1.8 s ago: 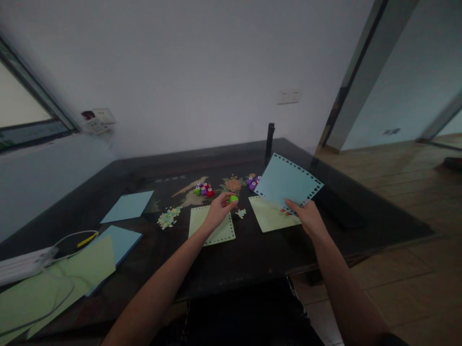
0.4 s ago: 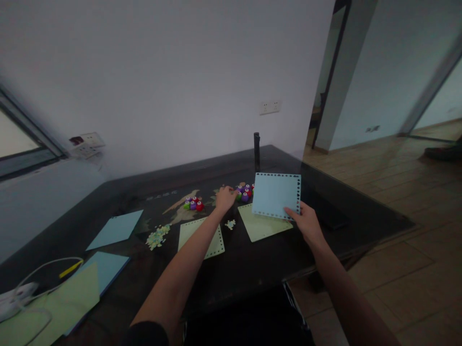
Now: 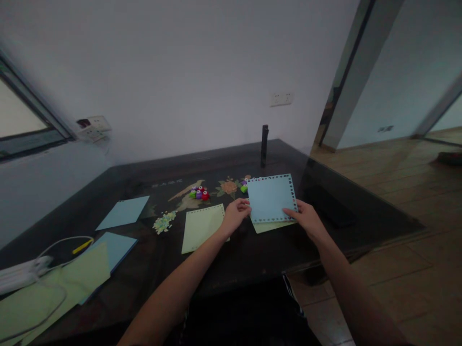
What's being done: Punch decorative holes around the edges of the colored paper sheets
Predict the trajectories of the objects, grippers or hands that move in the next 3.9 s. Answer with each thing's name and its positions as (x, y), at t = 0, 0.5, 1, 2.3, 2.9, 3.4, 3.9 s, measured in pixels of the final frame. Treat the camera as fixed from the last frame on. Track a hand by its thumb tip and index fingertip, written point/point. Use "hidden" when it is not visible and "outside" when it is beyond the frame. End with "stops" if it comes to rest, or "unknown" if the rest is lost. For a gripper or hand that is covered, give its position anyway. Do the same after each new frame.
blue paper sheet with punched edges: (271, 199) (267, 204) (267, 209) (267, 211) stops
left hand: (250, 208)/(249, 204) (253, 216)/(254, 215) (253, 218)/(256, 218) (251, 221)/(256, 220) (231, 209)/(235, 208) (195, 220)/(194, 207) (196, 223)/(194, 210)
right hand: (283, 209)/(283, 203) (286, 206)/(287, 202) (286, 210)/(286, 201) (287, 212)/(285, 207) (275, 202)/(272, 198) (214, 211)/(213, 202) (212, 218)/(214, 206)

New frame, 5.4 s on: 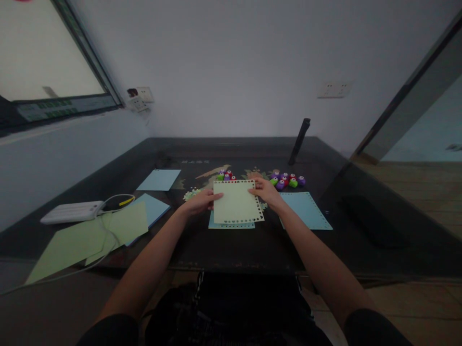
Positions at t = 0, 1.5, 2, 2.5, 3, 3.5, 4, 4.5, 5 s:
green paper sheet with punched edges: (237, 202) (232, 187) (205, 168) (211, 169) (248, 167) (251, 169) (255, 170) stops
red craft punch: (233, 178) hidden (232, 181) (241, 179) (270, 192) (267, 197) (265, 198) stops
left hand: (224, 196)/(222, 203) (223, 194)/(221, 201) (209, 178)/(208, 184) (217, 184)/(216, 186) (250, 186)/(250, 185) (251, 189)/(251, 190) (254, 193)/(253, 189) stops
right hand: (248, 191)/(249, 183) (253, 178)/(250, 181) (233, 183)/(236, 181) (235, 181)/(241, 181) (271, 192)/(270, 185) (267, 196)/(266, 194) (264, 199)/(265, 196) (262, 200)/(262, 199) (261, 200)/(261, 200)

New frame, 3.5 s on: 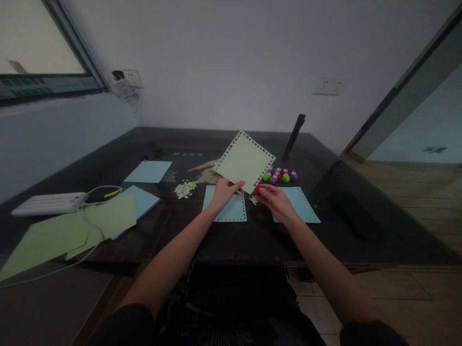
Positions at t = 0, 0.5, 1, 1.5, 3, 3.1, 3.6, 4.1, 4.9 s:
green paper sheet with punched edges: (245, 162) (248, 163) (251, 166) (250, 166) (250, 167) stops
left hand: (244, 183)/(244, 184) (247, 187)/(246, 183) (248, 188)/(246, 186) (247, 188)/(246, 185) (248, 190)/(246, 188) (247, 190)/(246, 188) (248, 190)/(246, 189) (249, 190)/(248, 190) (250, 191)/(249, 192)
right hand: (259, 190)/(259, 188) (257, 192)/(258, 189) (255, 194)/(254, 193) stops

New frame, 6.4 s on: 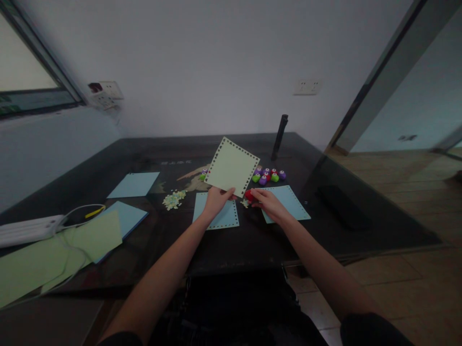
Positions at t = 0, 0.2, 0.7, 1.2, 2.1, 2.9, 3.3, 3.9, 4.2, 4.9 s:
green paper sheet with punched edges: (232, 167) (232, 167) (233, 167) (231, 167) (231, 166) (231, 168) (240, 173) (249, 175) (263, 177) (281, 201)
red craft punch: (250, 195) (250, 195) (255, 195) (252, 194) (259, 170) hidden hidden hidden hidden (250, 174)
left hand: (234, 190)/(234, 193) (234, 189)/(234, 192) (234, 190)/(234, 192) (233, 189)/(233, 194) (232, 188)/(232, 194) (232, 189)/(230, 190) (233, 191)/(232, 190) (231, 187)/(226, 183) (244, 186)/(243, 184) (265, 204)/(267, 204)
right hand: (250, 190)/(247, 195) (252, 187)/(248, 195) (258, 184)/(249, 198) (251, 189)/(248, 189) (256, 171)/(258, 169) (255, 168)/(255, 167) (259, 162)/(257, 166) (269, 180)/(271, 179) (283, 184)/(286, 180) (299, 201)/(297, 194)

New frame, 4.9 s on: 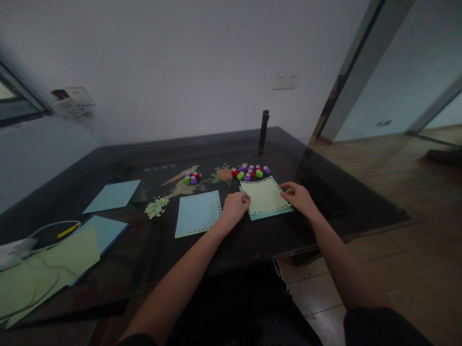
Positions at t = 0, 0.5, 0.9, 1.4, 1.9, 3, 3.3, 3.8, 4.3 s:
left hand: (248, 202)/(251, 201) (248, 205)/(250, 204) (248, 205)/(250, 204) (249, 208)/(251, 205) (214, 189)/(217, 188) (193, 206)/(191, 196) stops
right hand: (282, 194)/(280, 188) (281, 196)/(280, 194) (281, 197)/(280, 195) (282, 199)/(281, 196) (274, 186)/(274, 185) (209, 204)/(211, 192) (213, 198)/(212, 190) stops

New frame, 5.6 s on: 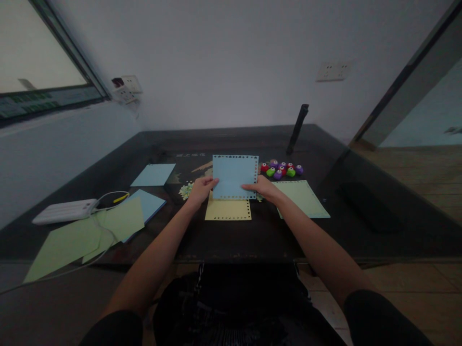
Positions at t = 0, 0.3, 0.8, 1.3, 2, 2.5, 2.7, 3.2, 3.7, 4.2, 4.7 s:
blue paper sheet with punched edges: (235, 177) (243, 170) (271, 163) (274, 163) (274, 163) (274, 163) (274, 164) (274, 163) (278, 162) stops
red craft punch: (227, 166) (227, 166) (227, 166) (227, 166) (227, 166) (227, 166) (229, 169) (231, 167) (246, 180) (250, 182) (251, 181)
left hand: (219, 180)/(219, 185) (217, 179)/(219, 178) (215, 177)/(218, 176) (226, 173)/(224, 167) (218, 164)/(219, 161) (228, 172)/(229, 165) (229, 174)/(230, 166) (234, 170)/(232, 165) (255, 181)/(253, 180) stops
right hand: (243, 187)/(240, 181) (250, 181)/(248, 175) (272, 181)/(272, 172) (274, 180)/(275, 171) (275, 179)/(275, 171) (275, 179)/(276, 170) (275, 179)/(276, 170) (275, 179)/(277, 171) (278, 178)/(279, 170) (280, 180)/(281, 174) (280, 180)/(282, 174)

